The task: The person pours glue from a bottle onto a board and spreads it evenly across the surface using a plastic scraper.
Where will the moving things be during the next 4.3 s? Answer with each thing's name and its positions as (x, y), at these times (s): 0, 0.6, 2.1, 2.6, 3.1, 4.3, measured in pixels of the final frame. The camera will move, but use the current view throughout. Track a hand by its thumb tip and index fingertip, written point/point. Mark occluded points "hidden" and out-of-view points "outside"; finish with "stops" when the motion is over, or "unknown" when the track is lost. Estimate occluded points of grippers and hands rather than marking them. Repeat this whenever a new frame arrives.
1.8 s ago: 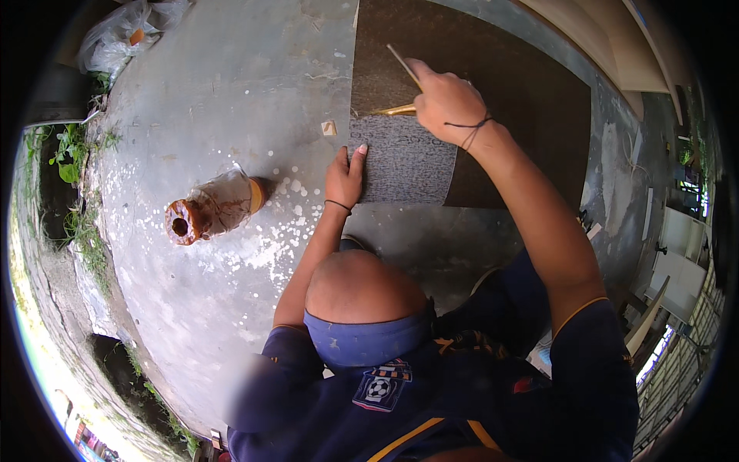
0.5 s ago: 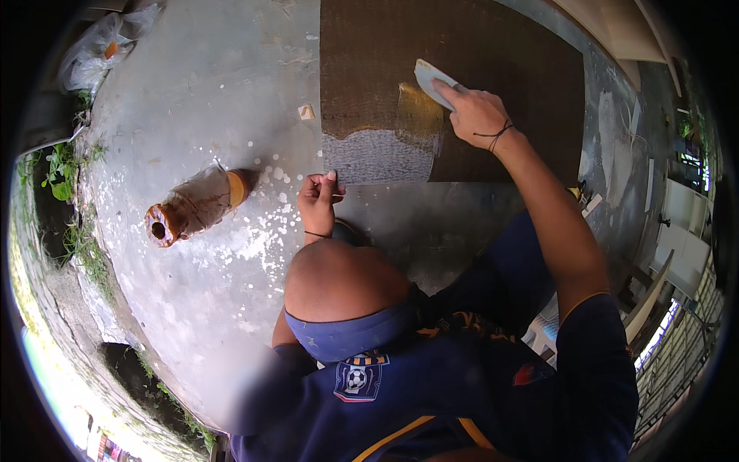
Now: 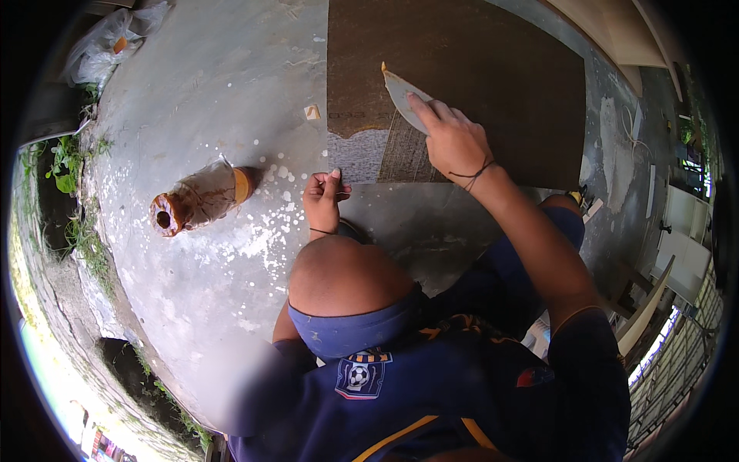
white plastic scraper: (406, 99) (368, 116) (558, 90) (609, 112) (600, 96) (354, 87)
dark brown laminate sheet: (456, 87) (434, 90) (477, 87) (522, 107) (525, 113) (525, 113)
left hand: (333, 172)/(333, 180) (316, 179)/(325, 186) (380, 80)/(365, 97) (451, 90)/(427, 86) (408, 144)/(403, 115) (312, 194)/(288, 180)
right hand: (429, 145)/(412, 115) (390, 144)/(377, 116) (569, 124)/(562, 105) (614, 141)/(618, 119) (609, 124)/(613, 95) (342, 108)/(343, 79)

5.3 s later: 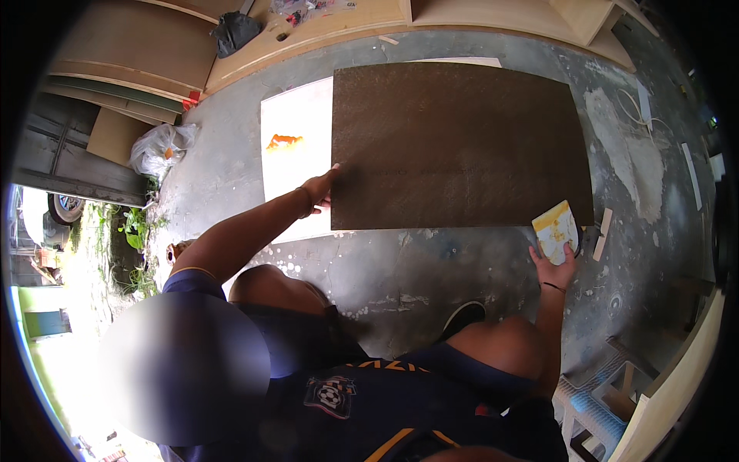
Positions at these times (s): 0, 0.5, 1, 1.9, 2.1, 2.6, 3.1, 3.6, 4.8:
white plastic scraper: (555, 231) (559, 207) (587, 210) hidden hidden hidden (676, 95) (677, 91) (535, 209)
dark brown laminate sheet: (460, 144) (462, 119) (395, 40) hidden hidden hidden hidden hidden hidden
left hand: (337, 168)/(335, 189) (336, 119)/(355, 132) (198, 42)/(259, 51) unknown
right hand: (565, 242)/(559, 229) (573, 225)/(565, 209) (605, 228)/(590, 208) unknown

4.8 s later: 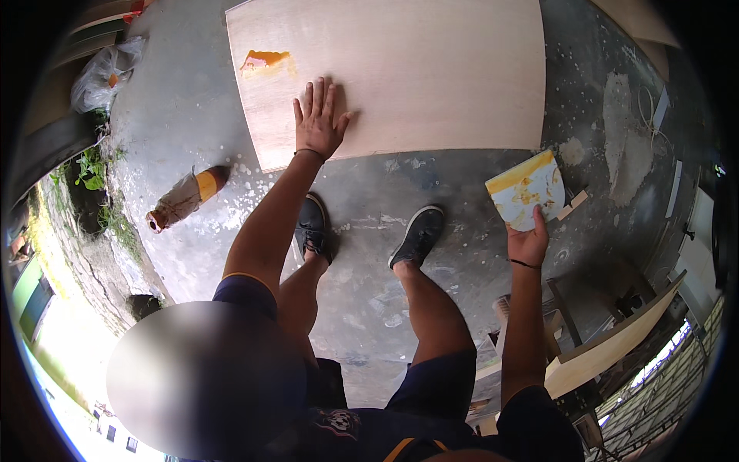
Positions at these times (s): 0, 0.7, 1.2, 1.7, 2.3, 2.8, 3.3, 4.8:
white plastic scraper: (527, 191) (587, 181) (581, 168) (554, 114) (565, 147) (565, 151) stops
glue bottle wrapped in cloth: (187, 198) (187, 198) (187, 198) (187, 198) (182, 188) (208, 137) (244, 112) (396, 53)
left hand: (353, 116)/(332, 88) (471, 68)/(461, 36) (444, 124)/(459, 101) (249, 203)/(233, 206) (179, 174)/(159, 188) (201, 125)/(188, 89) (225, 122)/(204, 86) (382, 54)/outside
right hand: (537, 208)/(536, 192) (588, 201)/(594, 189) (588, 188)/(589, 173) (571, 129)/(564, 115) (576, 166)/(574, 151) (574, 171)/(572, 156) stops

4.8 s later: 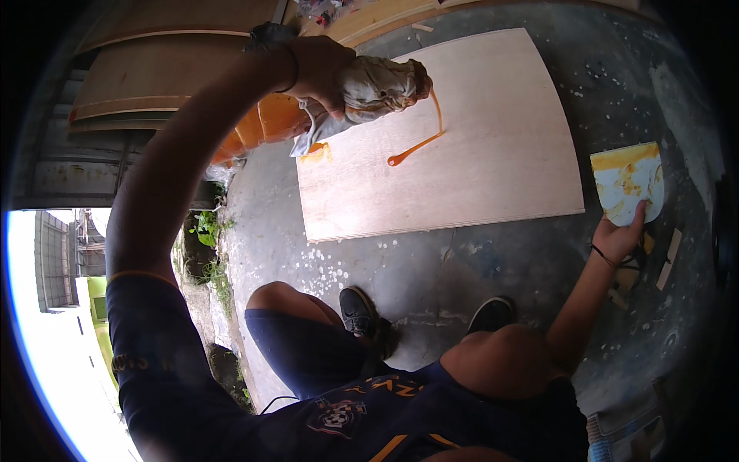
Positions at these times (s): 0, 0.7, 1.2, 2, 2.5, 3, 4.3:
white plastic scraper: (628, 182) (333, 78) (434, 115) (425, 148) (313, 159) (327, 139) (374, 130)
glue bottle wrapped in cloth: (323, 110) (262, 147) (242, 209) (257, 256) stops
left hand: (331, 117)/(343, 72) (276, 165)/(255, 120) (258, 211)/(236, 203) (285, 255)/(272, 268) (336, 227)/(337, 227) (330, 212)/(335, 216) (335, 205)/(327, 212)
right hand: (642, 204)/(639, 188) (377, 92)/(356, 75) (453, 135)/(426, 95) (428, 126)/(417, 125) (313, 146)/(301, 145) (331, 127)/(316, 121) (377, 113)/(364, 100)

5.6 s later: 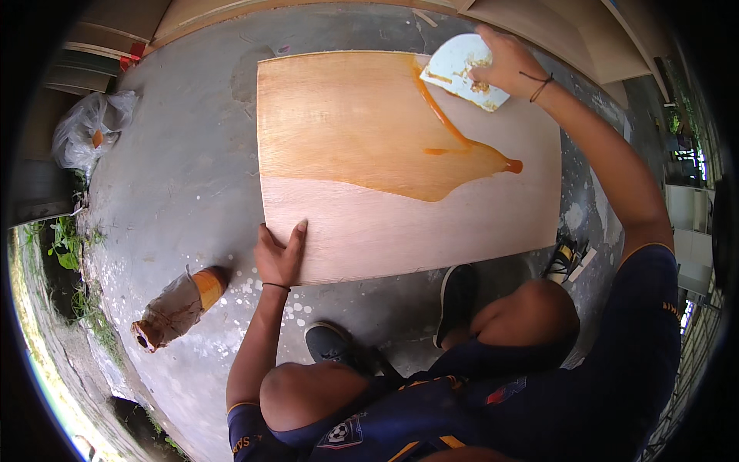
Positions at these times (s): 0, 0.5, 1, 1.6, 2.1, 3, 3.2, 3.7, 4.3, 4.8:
white plastic scraper: (464, 72) (440, 18) (486, 111) (514, 144) (499, 33) (543, 79) (538, 143) (571, 94) (538, 149) (591, 148)
light plywood board: (410, 164) (424, 165) (424, 166) (424, 165) (429, 162) (435, 164) stops
left hand: (304, 224)/(279, 234) (299, 222)/(274, 229) (296, 227)/(275, 229) (293, 226)/(272, 230) (292, 222)/(268, 228) (288, 225)/(272, 227) (285, 227)/(267, 226) (283, 226)/(264, 224) stops
right hand: (477, 72)/(479, 41) (436, 14)/outside (498, 105)/(496, 80) (527, 146)/(523, 124) (507, 35)/(510, 11) (548, 82)/(560, 59) (545, 144)/(552, 122) (575, 87)/(589, 76) (542, 148)/(557, 136) (592, 142)/(606, 141)

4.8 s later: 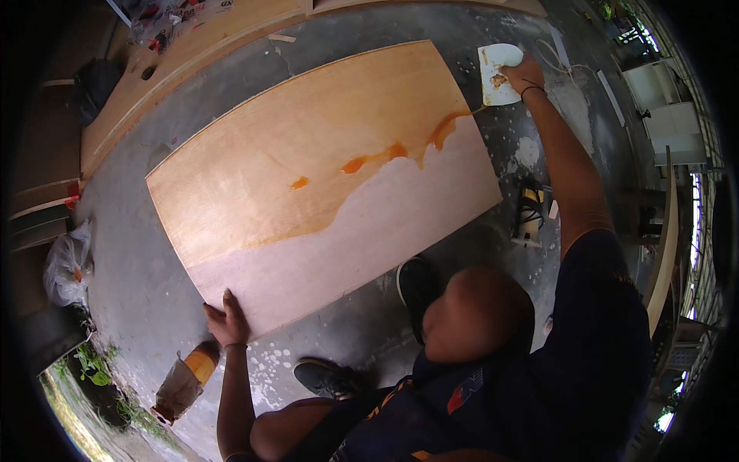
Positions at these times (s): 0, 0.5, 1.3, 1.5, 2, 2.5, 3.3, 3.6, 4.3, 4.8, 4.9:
white plastic scraper: (500, 74) (506, 115) (480, 174) (515, 192) (427, 113) (444, 138) (396, 138) (467, 209) (379, 180) (396, 183) (421, 219)
light plywood board: (327, 185) (330, 187) (327, 185) (327, 187) (319, 194) (302, 207) (315, 198) (318, 199) (306, 205) (307, 212) (307, 212)
left hand: (226, 292)/(216, 301) (225, 289)/(217, 296) (225, 289)/(217, 300) (225, 290)/(218, 299) (233, 285)/(225, 302) (235, 292)/(228, 295) (228, 290)/(221, 292) (228, 289)/(221, 291) (232, 289)/(226, 295) stops
right hand: (497, 67)/(514, 57) (506, 105)/(521, 95) (483, 167)/(503, 157) (519, 189)/(539, 184) (448, 113)/(447, 111) (465, 160)/(463, 135) (430, 148)/(398, 135) (493, 218)/(466, 207) (418, 188)/(385, 171) (431, 191)/(394, 181) (450, 230)/(416, 219)

